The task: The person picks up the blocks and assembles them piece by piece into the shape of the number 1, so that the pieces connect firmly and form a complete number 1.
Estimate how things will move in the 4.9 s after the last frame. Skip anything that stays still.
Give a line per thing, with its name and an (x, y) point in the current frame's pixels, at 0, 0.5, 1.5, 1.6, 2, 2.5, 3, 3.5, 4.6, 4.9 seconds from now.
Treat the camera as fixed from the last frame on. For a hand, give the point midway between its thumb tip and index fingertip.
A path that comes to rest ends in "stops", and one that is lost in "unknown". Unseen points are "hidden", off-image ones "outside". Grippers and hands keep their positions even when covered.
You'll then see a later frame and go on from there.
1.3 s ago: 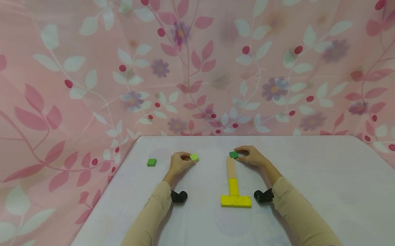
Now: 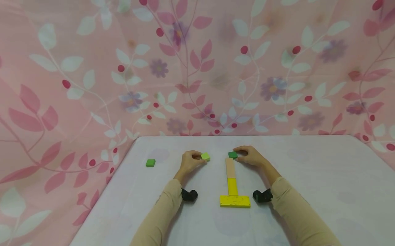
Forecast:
light green square block: (206, 157) (208, 157) (215, 156) (215, 156) (218, 156) (220, 156) (221, 155) (223, 155) stops
left hand: (203, 159) (206, 159) (213, 158) (213, 158) (215, 158) (218, 157) (219, 157) (220, 157) (223, 157) (223, 157)

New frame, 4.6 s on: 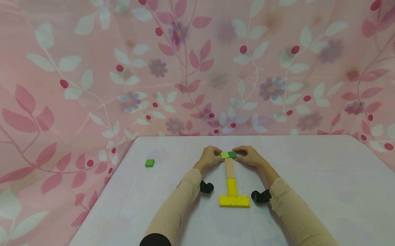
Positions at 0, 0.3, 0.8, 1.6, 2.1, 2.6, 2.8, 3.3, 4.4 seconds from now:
left hand: (222, 157) (222, 157) (222, 157) (222, 157) (221, 158) (215, 158) (211, 158) (200, 161) (170, 161)

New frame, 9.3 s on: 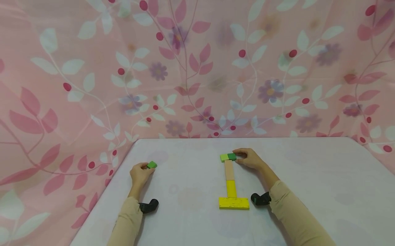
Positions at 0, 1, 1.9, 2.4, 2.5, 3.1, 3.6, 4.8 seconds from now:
medium green square block: (152, 165) (157, 164) (166, 163) (171, 162) (172, 162) (176, 161) (180, 161) (190, 160)
left hand: (148, 167) (154, 166) (163, 165) (169, 164) (169, 164) (173, 163) (177, 163) (187, 161)

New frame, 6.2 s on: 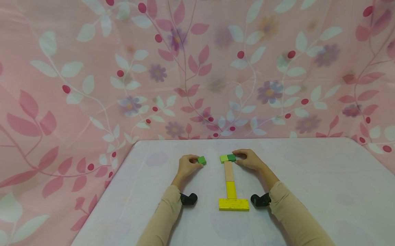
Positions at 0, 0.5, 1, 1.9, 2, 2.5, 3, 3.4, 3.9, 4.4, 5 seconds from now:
medium green square block: (202, 160) (206, 161) (211, 161) (214, 161) stops
left hand: (200, 162) (204, 162) (208, 162) (212, 162) (212, 162) (213, 161) (214, 161) (215, 161) (215, 161) (212, 161) unknown

